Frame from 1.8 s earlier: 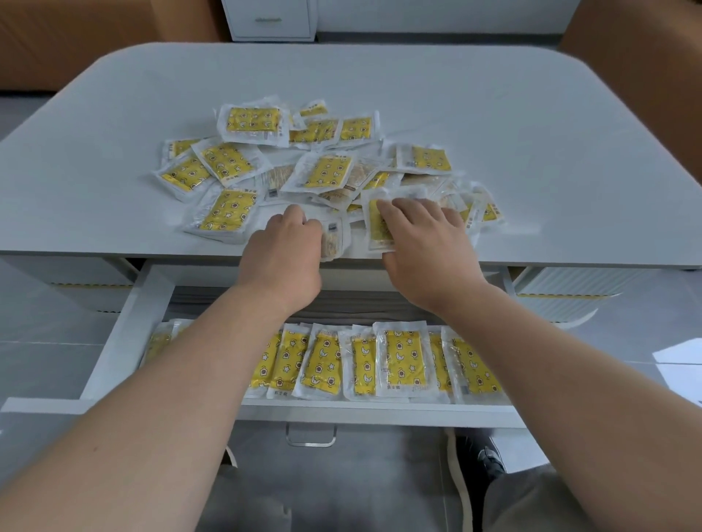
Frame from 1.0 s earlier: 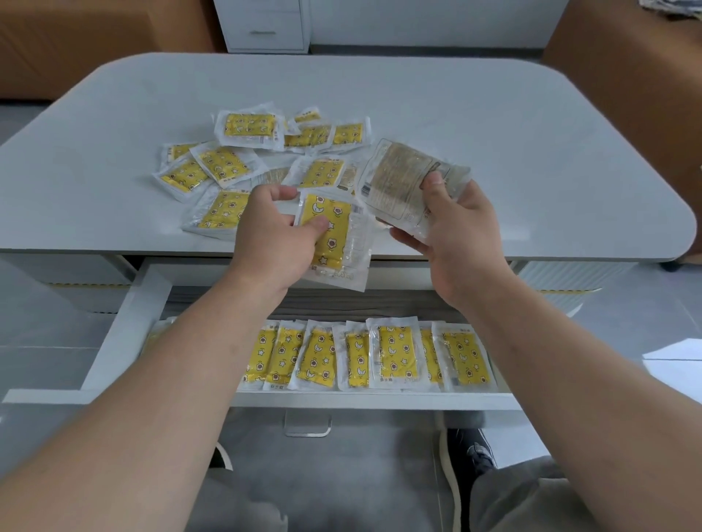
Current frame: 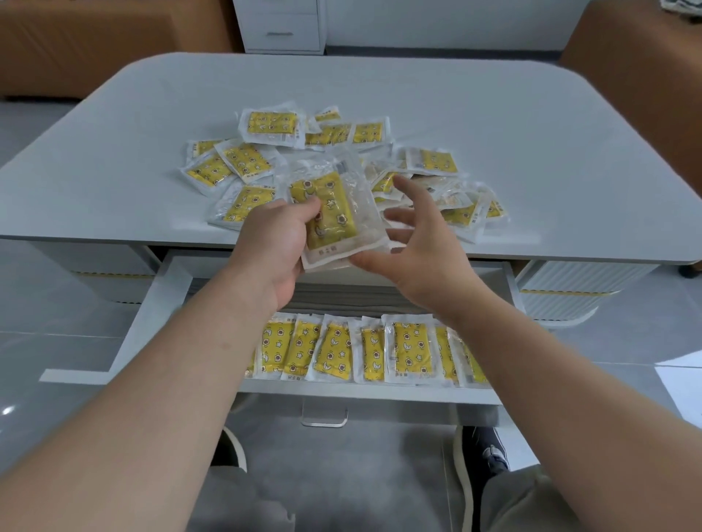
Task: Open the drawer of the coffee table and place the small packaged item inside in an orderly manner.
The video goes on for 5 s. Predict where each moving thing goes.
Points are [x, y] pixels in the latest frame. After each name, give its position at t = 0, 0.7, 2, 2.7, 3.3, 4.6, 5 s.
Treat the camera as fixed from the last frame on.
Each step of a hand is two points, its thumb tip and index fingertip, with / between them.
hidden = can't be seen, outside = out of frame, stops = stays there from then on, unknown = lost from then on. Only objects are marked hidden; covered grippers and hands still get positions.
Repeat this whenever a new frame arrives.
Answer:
yellow packet in clear wrapper: [338, 243] [344, 244] [418, 309] [461, 347] [453, 361] stops
yellow packet in clear wrapper: [331, 208] [373, 210] [489, 356] [501, 355] stops
left hand: [323, 203]/[328, 206] [375, 213]/[363, 224] [418, 317]/[422, 295] [405, 311]/[415, 303] [398, 291]/[401, 289] [405, 379]/[396, 322] [407, 326]/[398, 306]
right hand: [346, 255]/[392, 178] [378, 240]/[392, 227] [487, 330]/[460, 303] [462, 345]/[457, 325] [453, 350]/[420, 305] [444, 352]/[454, 326] [436, 321]/[465, 329]

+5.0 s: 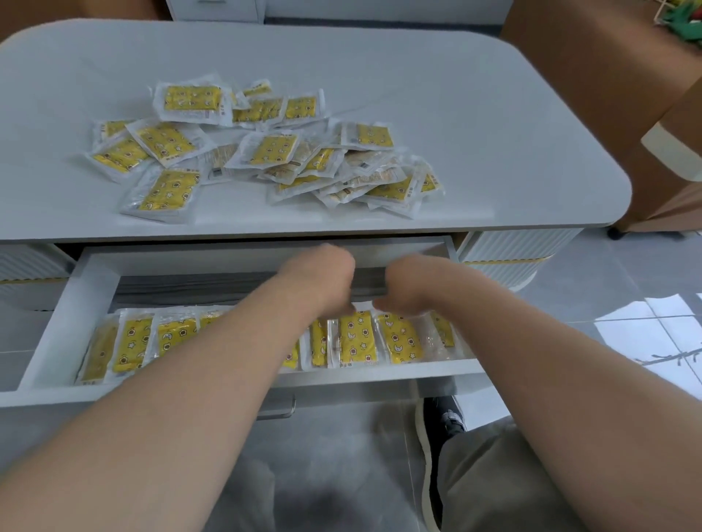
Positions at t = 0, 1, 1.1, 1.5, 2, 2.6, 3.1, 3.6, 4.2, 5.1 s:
yellow packet in clear wrapper: [270, 150] [273, 143] [270, 142] [266, 169] [276, 197] [269, 208] [310, 258] [347, 308] [370, 311] [394, 327]
yellow packet in clear wrapper: [369, 163] [367, 160] [367, 161] [364, 181] [370, 168] [355, 178] [386, 261] [421, 304] [429, 327] [432, 328]
left hand: [349, 306]/[340, 286] [322, 201]/[286, 143] [323, 202]/[285, 145] [324, 211]/[281, 185] [282, 203]/[272, 193] [287, 222]/[241, 165] [326, 231]/[297, 244] [355, 295]/[350, 282] [373, 298]/[370, 284] [394, 315]/[391, 303]
right hand: [377, 298]/[405, 302] [377, 185]/[362, 164] [382, 187]/[369, 172] [391, 198]/[374, 183] [375, 177]/[377, 170] [357, 169]/[364, 159] [387, 253]/[376, 228] [423, 291]/[405, 266] [437, 327]/[411, 293] [430, 294]/[418, 275]

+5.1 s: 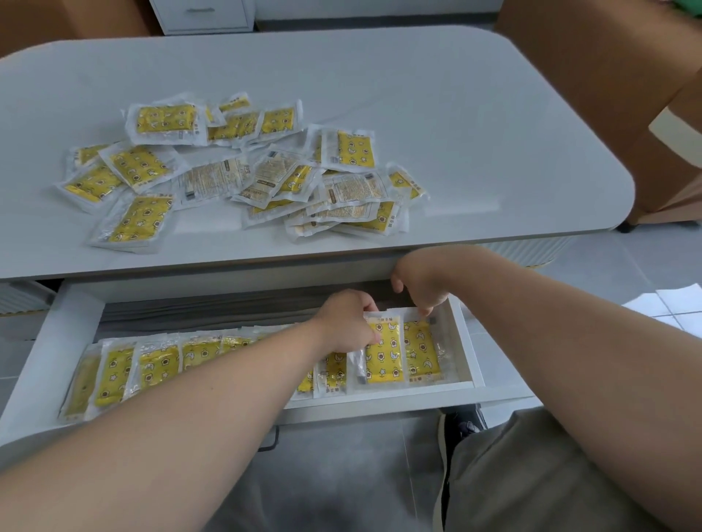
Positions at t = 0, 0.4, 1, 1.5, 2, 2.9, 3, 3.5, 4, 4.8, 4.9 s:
yellow packet in clear wrapper: [269, 179] [269, 179] [269, 179] [268, 174] [268, 181] [292, 238] [293, 235] [279, 224] [292, 287] [300, 347] [301, 352]
yellow packet in clear wrapper: [351, 190] [351, 190] [351, 190] [344, 192] [349, 190] [366, 188] [364, 186] [376, 187] [377, 298] [358, 354] [357, 353]
left hand: [382, 337]/[378, 324] [386, 336]/[372, 297] [344, 260]/[327, 255] [311, 235]/[272, 182] [309, 217]/[267, 178] [280, 268]/[273, 226] [267, 259]/[276, 227] [276, 200]/[279, 211] [300, 285]/[278, 258] [293, 343]/[296, 328] [294, 349]/[298, 335]
right hand: [419, 313]/[407, 292] [424, 317]/[413, 287] [392, 268]/[398, 267] [340, 230]/[354, 183] [309, 229]/[334, 190] [367, 207]/[358, 200] [372, 191]/[364, 186] [387, 159]/[382, 170] [373, 288]/[372, 284] [349, 345]/[349, 306] [351, 340]/[351, 304]

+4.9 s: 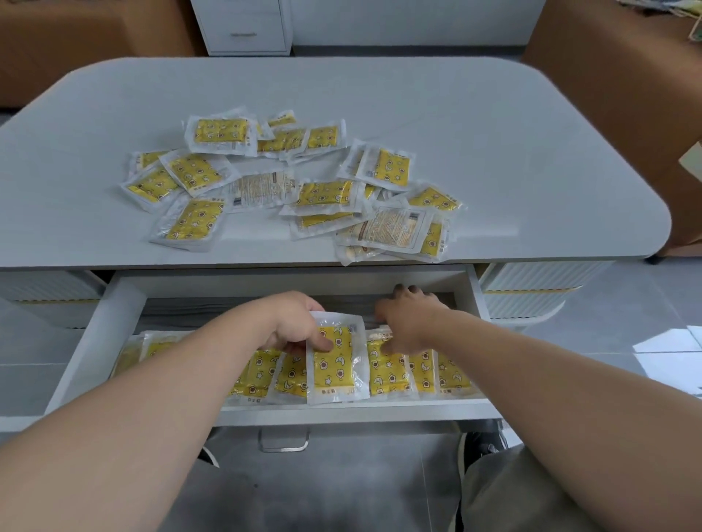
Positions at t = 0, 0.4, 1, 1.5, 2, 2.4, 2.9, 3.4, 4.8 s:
yellow packet in clear wrapper: [335, 356] [336, 367] [334, 374] stops
yellow packet in clear wrapper: [324, 220] [324, 220] [324, 220] [324, 220] [321, 237] [325, 237] [320, 221] [298, 186] [260, 329]
yellow packet in clear wrapper: [394, 228] [394, 228] [394, 228] [375, 232] [380, 238] [385, 222] [393, 211] [397, 188] [328, 360]
left hand: [330, 353]/[332, 340] [336, 362]/[326, 332] [347, 306]/[328, 293] [332, 263]/[323, 225] [311, 272]/[302, 247] [326, 262]/[312, 229] [309, 222]/[297, 247] [314, 208]/[304, 188] [264, 334]/[280, 288]
right hand: [383, 349]/[382, 314] [387, 322]/[394, 319] [372, 305]/[387, 306] [368, 263]/[384, 204] [382, 259]/[392, 232] [413, 237]/[401, 223] [397, 219]/[397, 226] [403, 177]/[402, 195] [333, 348]/[338, 323]

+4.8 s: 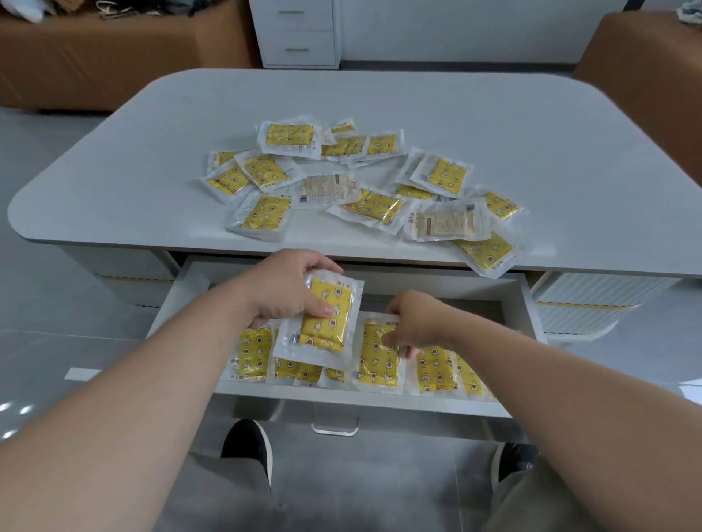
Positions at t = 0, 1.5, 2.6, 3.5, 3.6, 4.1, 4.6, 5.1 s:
yellow packet in clear wrapper: [325, 315] [328, 358] stops
yellow packet in clear wrapper: [372, 206] [372, 206] [355, 239] [254, 283] [245, 299] [251, 307] [265, 343] [276, 350]
yellow packet in clear wrapper: [449, 222] [442, 206] [427, 190] [337, 297] [323, 323] [296, 352] [306, 352] [306, 352]
left hand: [328, 319]/[343, 279] [359, 247]/[361, 242] [368, 235]/[335, 221] [269, 289]/[251, 263] [254, 304]/[249, 287] [235, 312]/[253, 304] [263, 353]/[259, 336] [276, 336]/[265, 307]
right hand: [384, 341]/[387, 319] [416, 235]/[414, 225] [419, 191]/[423, 201] [342, 296]/[344, 288] [328, 321]/[331, 314] [293, 355]/[303, 316] [328, 327]/[318, 319] [336, 302]/[328, 300]

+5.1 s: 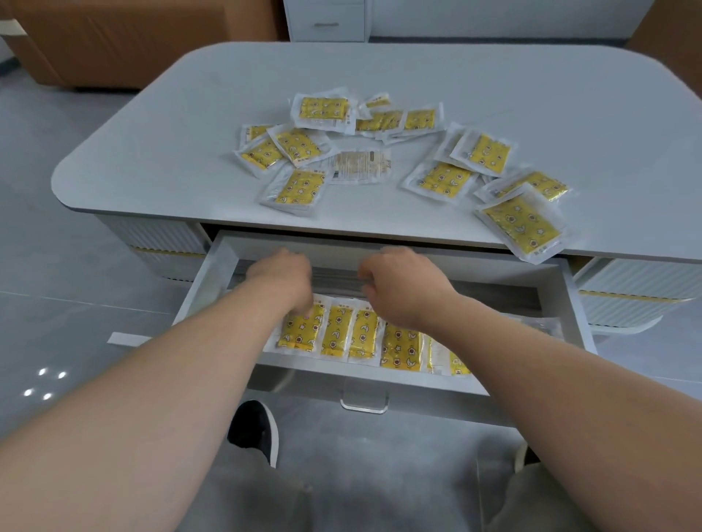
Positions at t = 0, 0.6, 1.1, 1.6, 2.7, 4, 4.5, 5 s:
yellow packet in clear wrapper: [299, 188] [299, 188] [302, 186] [341, 202] [340, 207] [229, 314] stops
yellow packet in clear wrapper: [522, 224] [511, 201] [499, 191] [422, 214] [374, 217] [285, 314] [258, 319] [259, 328]
left hand: [310, 311]/[299, 282] [363, 207]/[335, 181] [370, 217]/[329, 190] [336, 218]/[324, 202] [351, 192]/[354, 203] [229, 317]/[208, 306] [202, 319]/[199, 318] [225, 262]/[227, 264]
right hand: [373, 280]/[364, 278] [500, 223]/[516, 187] [500, 216]/[512, 177] [417, 206]/[428, 201] [378, 215]/[372, 215] [296, 313]/[296, 303] [279, 321]/[273, 313] [288, 328]/[264, 323]

